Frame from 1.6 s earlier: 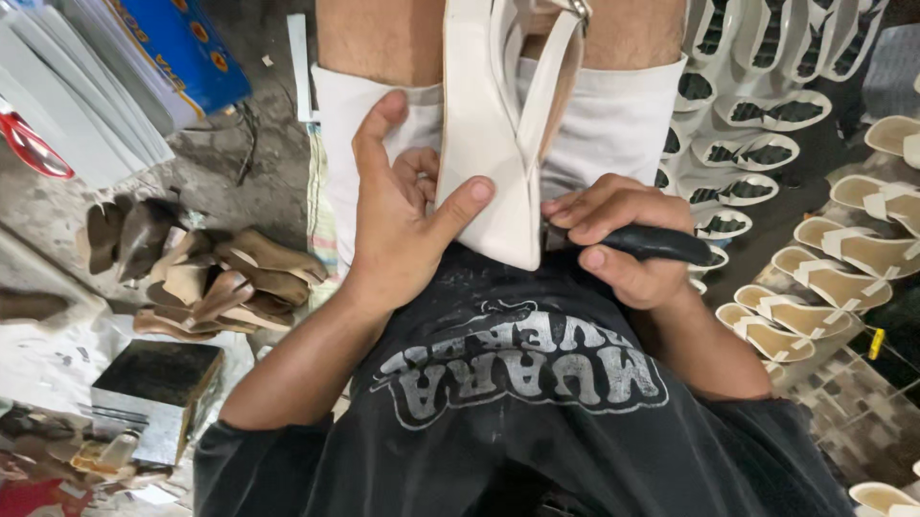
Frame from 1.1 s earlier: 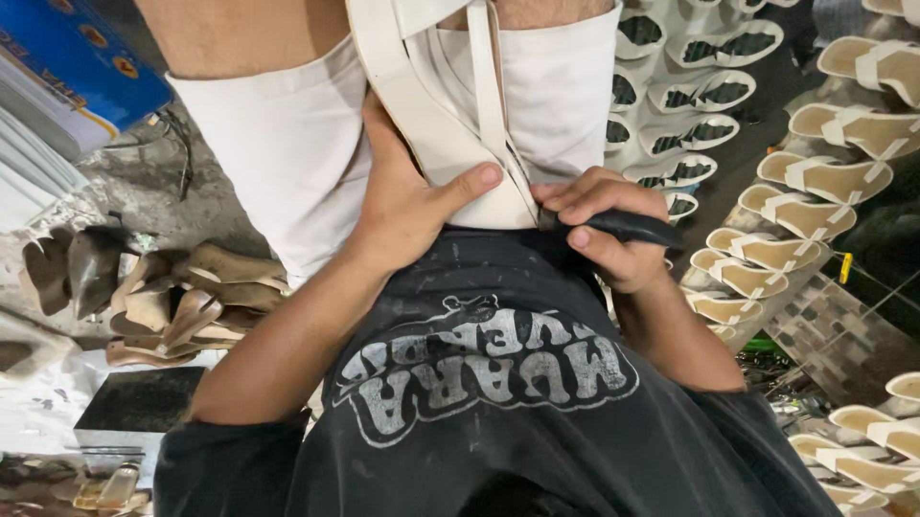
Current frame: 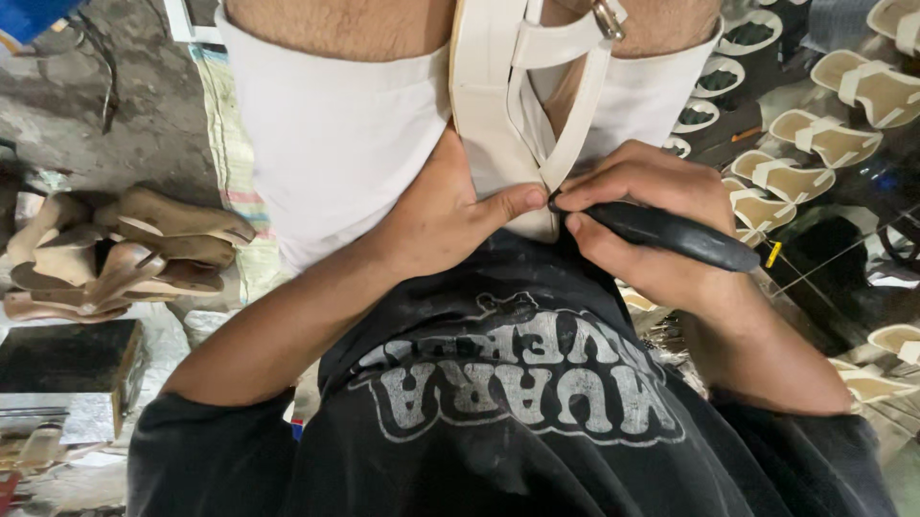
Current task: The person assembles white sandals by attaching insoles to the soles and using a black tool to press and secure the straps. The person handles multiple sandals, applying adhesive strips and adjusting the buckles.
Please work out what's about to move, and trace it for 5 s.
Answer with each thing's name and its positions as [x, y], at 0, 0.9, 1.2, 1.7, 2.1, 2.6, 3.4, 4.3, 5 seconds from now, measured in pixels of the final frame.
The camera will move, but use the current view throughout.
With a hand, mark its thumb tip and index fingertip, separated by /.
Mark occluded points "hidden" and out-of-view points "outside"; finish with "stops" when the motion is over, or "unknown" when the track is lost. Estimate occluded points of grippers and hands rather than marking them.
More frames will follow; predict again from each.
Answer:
white wedge sandal with buckle: [515, 101] [506, 98] [516, 96] [527, 111] [540, 97] [433, 143] [422, 191] [405, 135] [411, 175]
black hammer: [647, 230] [653, 190] [652, 172] [650, 176] [711, 205] [544, 227] [587, 271] [633, 205] [583, 183]
left hand: [544, 195]/[511, 100] [522, 180]/[516, 101] [527, 191]/[531, 126] [523, 205]/[474, 64] [553, 4]/outside [377, 49]/outside [399, 100]/outside [422, 143]/[406, 38] [450, 188]/[385, 42]
right hand: [579, 223]/[575, 204] [585, 195]/[585, 179] [582, 186]/[590, 167] [590, 191]/[583, 166] [640, 198]/[657, 163] [478, 222]/[502, 200] [490, 248]/[529, 218] [530, 239]/[523, 200] [479, 185]/[510, 143]

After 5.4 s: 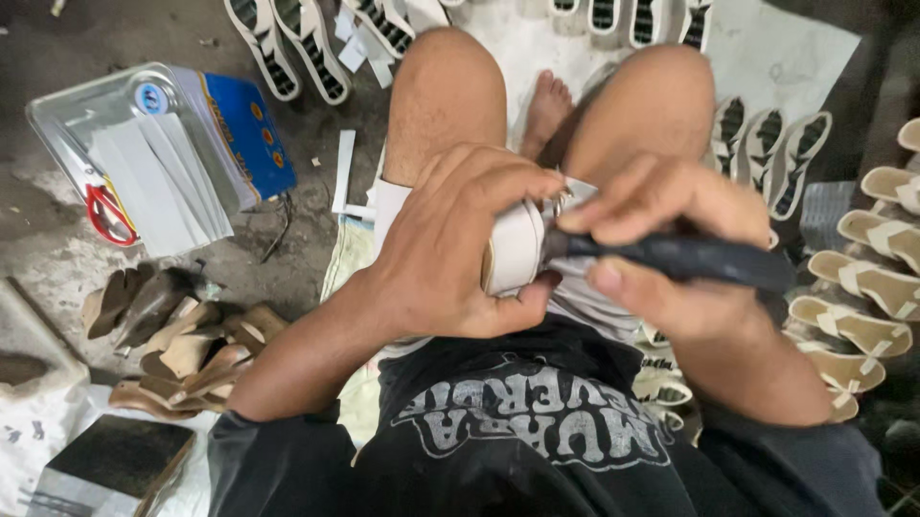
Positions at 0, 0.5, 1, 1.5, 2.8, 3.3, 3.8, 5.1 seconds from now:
white wedge sandal with buckle: [517, 244] [527, 238] [507, 223] [504, 217] [501, 238] [487, 237] [494, 228] [485, 210]
black hammer: [661, 257] [643, 293] [647, 315] [652, 318] [607, 348] [625, 397] [612, 375] [586, 319]
left hand: [540, 282]/[542, 178] [547, 293]/[591, 252] [560, 316]/[585, 277] [554, 303]/[611, 300] [526, 349]/[509, 302] [464, 283]/[436, 217] [458, 262]/[442, 216] [460, 266]/[436, 223]
right hand: [593, 256]/[609, 228] [594, 330]/[618, 306] [592, 351]/[607, 323] [603, 340]/[620, 318] [550, 349]/[555, 331] [535, 361]/[546, 340] [515, 330]/[526, 313] [508, 274]/[525, 262]

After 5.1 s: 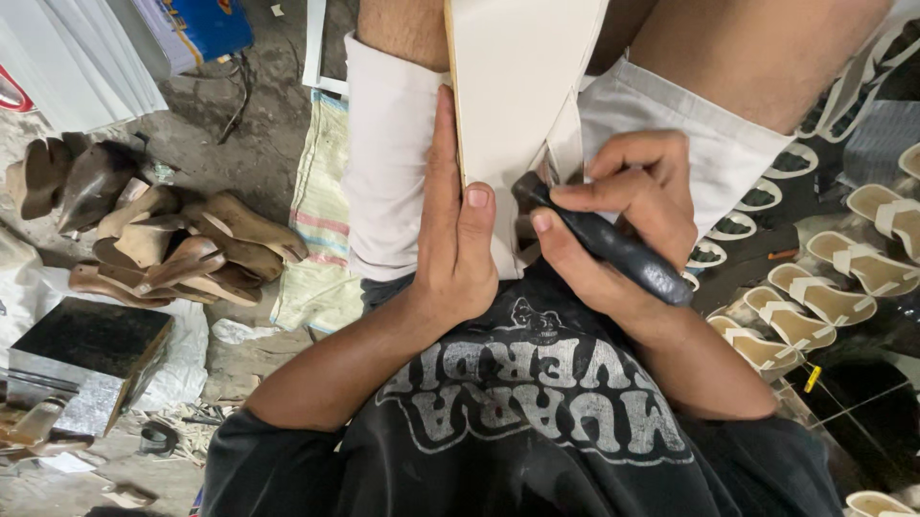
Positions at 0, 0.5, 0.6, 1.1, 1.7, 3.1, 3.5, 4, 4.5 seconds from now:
white wedge sandal with buckle: [517, 108] [504, 149] [509, 146] [511, 147] [523, 170] [467, 118] [694, 189] [718, 180] [694, 47]
black hammer: [597, 237] [620, 217] [605, 239] [611, 216] [637, 195] [621, 228] [621, 228] [621, 228] hidden
left hand: [472, 192]/[441, 119] [545, 82]/outside [543, 50]/outside [554, 59]/outside [570, 88]/[546, 18] outside [621, 118]/[644, 103] [657, 249]/[645, 120] [676, 162]/[647, 10]
right hand: [541, 213]/[569, 199] [566, 237]/[592, 211] [558, 230]/[590, 216] [550, 204]/[582, 188] [583, 172]/[623, 155] [675, 265]/[697, 199] [914, 98]/[880, 69] outside/[908, 10] [674, 220]/[712, 78]

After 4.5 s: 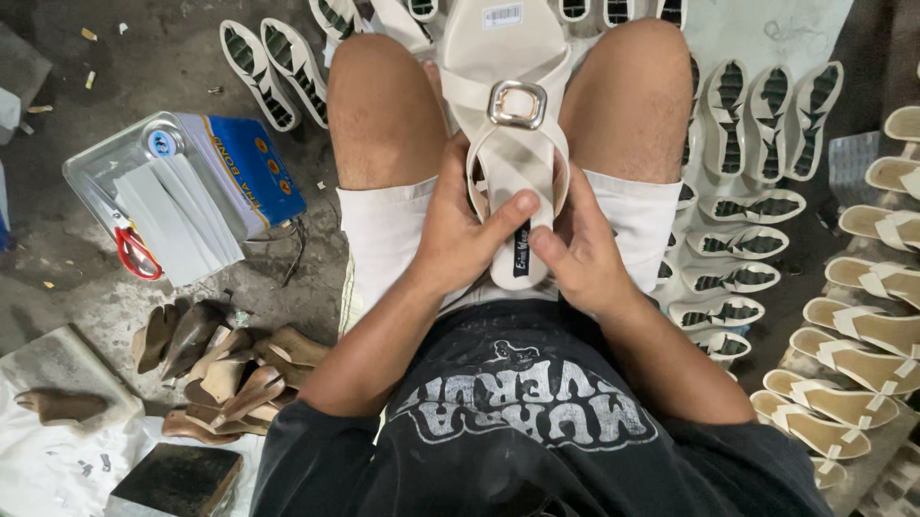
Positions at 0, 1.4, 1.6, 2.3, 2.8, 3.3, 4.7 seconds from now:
white wedge sandal with buckle: [513, 136] [490, 251] [490, 252] [506, 249] [504, 239] [506, 244] outside
left hand: [529, 201]/[489, 126] [481, 310]/[474, 220] [473, 338]/[475, 231] [488, 352]/[496, 253] [489, 323]/[487, 236] [504, 291]/[484, 209] outside
right hand: [537, 236]/[548, 150] [519, 230]/[561, 157] [527, 229]/[563, 159] [547, 205]/[580, 162] [551, 208]/[580, 155] [542, 229]/[590, 156] outside

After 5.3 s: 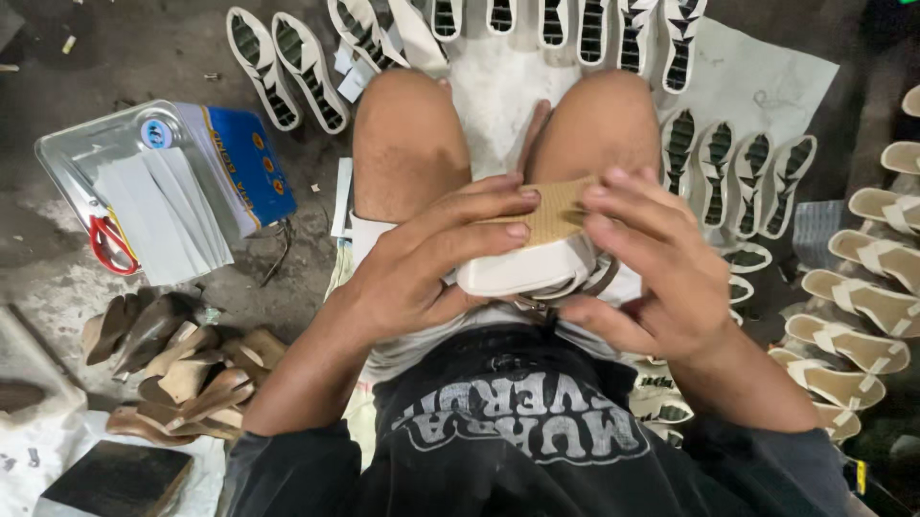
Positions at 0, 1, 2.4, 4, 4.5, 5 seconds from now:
white wedge sandal with buckle: [535, 247] [579, 239] [482, 144] [842, 395] [755, 506] outside
left hand: [517, 286]/[526, 227] [564, 323]/[565, 260] [371, 35]/[519, 26] unknown
right hand: [574, 303]/[610, 229] [568, 314]/[591, 253] [484, 305]/[524, 251] [794, 396]/[846, 418] [764, 497]/outside [764, 508]/outside

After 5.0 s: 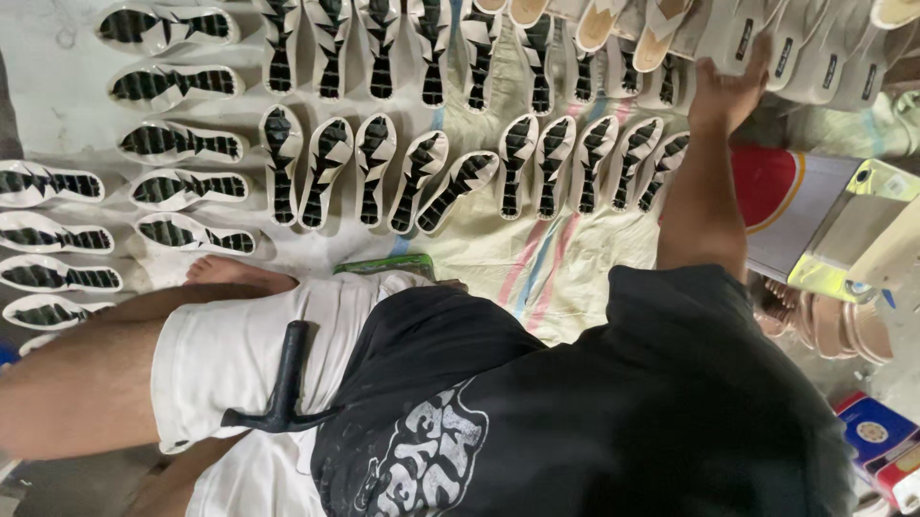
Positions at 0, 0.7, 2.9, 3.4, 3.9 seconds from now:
right hand: [718, 40]/outside [361, 134]/[367, 139] unknown

